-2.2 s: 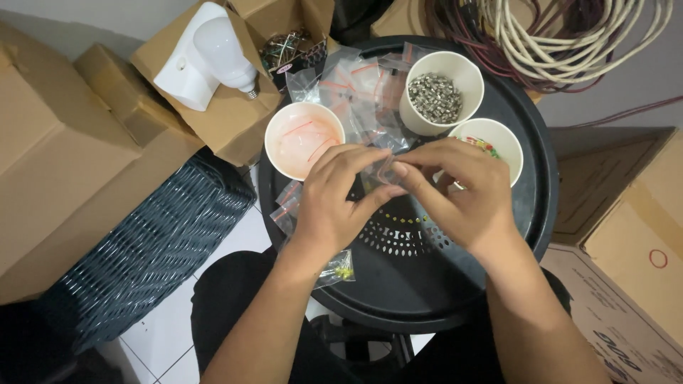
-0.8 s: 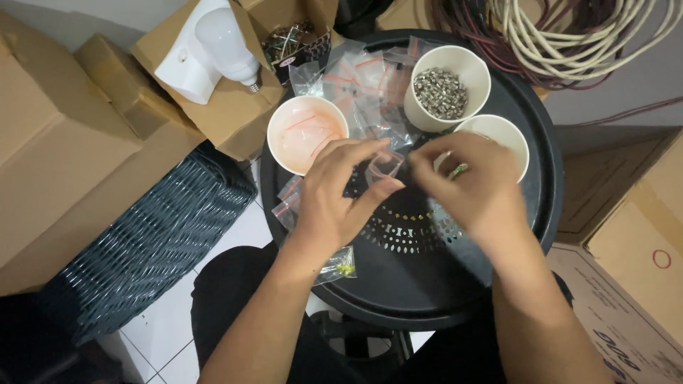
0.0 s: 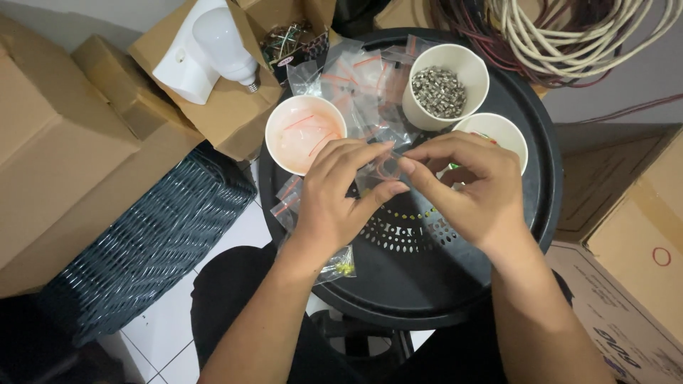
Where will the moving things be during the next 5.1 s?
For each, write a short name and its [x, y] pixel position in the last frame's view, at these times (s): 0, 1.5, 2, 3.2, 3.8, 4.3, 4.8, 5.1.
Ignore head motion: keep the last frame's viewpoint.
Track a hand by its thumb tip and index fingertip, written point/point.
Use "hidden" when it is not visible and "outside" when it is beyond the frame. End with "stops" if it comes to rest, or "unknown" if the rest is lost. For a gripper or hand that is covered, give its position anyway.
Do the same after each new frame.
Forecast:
small clear zip bag: [384, 170] [385, 162] [387, 159] [398, 168] stops
yellow LED: [396, 214] hidden hidden [417, 156] hidden hidden hidden hidden
yellow LED: [404, 217] [404, 217] [404, 217] [404, 217] [425, 177] [444, 139] [417, 158] [409, 159]
left hand: [402, 185]/[390, 147] [372, 149]/[390, 124] [402, 164]/[396, 132] [416, 179]/[407, 142] stops
right hand: [403, 162]/[406, 163] [409, 213]/[403, 212] [403, 210]/[395, 205] [427, 158]/[426, 147] [411, 218]/[406, 214] [449, 148]/[451, 139] [425, 163]/[426, 150] [419, 165]/[416, 154]

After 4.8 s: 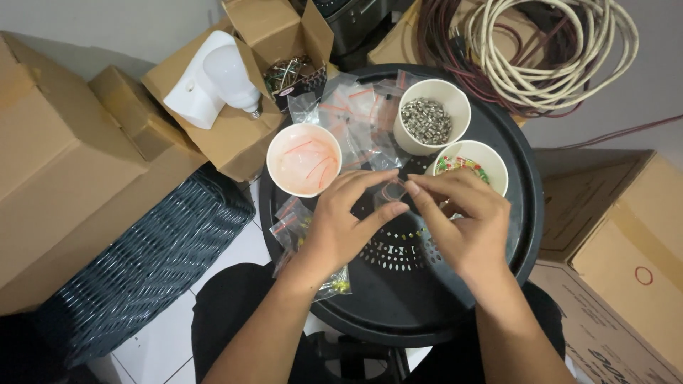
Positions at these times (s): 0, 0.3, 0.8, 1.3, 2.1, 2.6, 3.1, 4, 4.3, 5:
small clear zip bag: [390, 193] [387, 193] [381, 179] [381, 179] [391, 193] [391, 193] [385, 186] [391, 192] stops
yellow LED: [403, 237] [403, 237] [403, 237] [405, 219] [408, 185] [404, 183] hidden hidden hidden hidden
yellow LED: [411, 235] [411, 235] [411, 235] [411, 235] [411, 235] [411, 235] [420, 215] [438, 175] [401, 187] hidden
left hand: [406, 203]/[396, 171] [404, 200]/[396, 171] [387, 186]/[389, 158] [384, 185]/[391, 159] [407, 204]/[398, 169] [405, 202]/[398, 170] [394, 191]/[394, 168] [404, 203]/[398, 168] [405, 208]/[399, 171] [403, 203]/[398, 172]
right hand: [411, 187]/[412, 176] [406, 189]/[403, 180] [409, 226]/[410, 217] [408, 231]/[405, 231] [414, 191]/[412, 183] [416, 189]/[412, 181] [414, 239]/[409, 232] [448, 183]/[444, 174] [414, 197]/[407, 188] [431, 203]/[433, 200]

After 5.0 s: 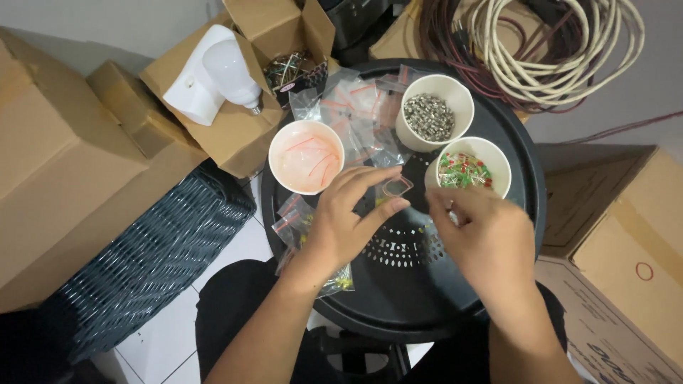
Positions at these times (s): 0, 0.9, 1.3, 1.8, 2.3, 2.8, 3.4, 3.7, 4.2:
yellow LED: hidden hidden [443, 193] [426, 190] [418, 183] hidden hidden hidden hidden
yellow LED: [428, 223] [428, 223] [428, 223] [428, 223] [428, 223] [421, 215] [414, 208] [445, 166] [407, 186]
left hand: [408, 200]/[402, 169] [407, 199]/[404, 173] [406, 207]/[404, 174] [409, 208]/[408, 177] [407, 205]/[407, 177] [393, 189]/[402, 171] [406, 195]/[402, 169] [409, 206]/[405, 173] [408, 209]/[406, 174]
right hand: [435, 200]/[436, 197] [422, 226]/[423, 227] [448, 190]/[453, 198] [433, 185]/[438, 184] [426, 182]/[424, 180] [433, 232]/[436, 229] [420, 215]/[420, 206] [450, 175]/[450, 168] [418, 197]/[411, 181]

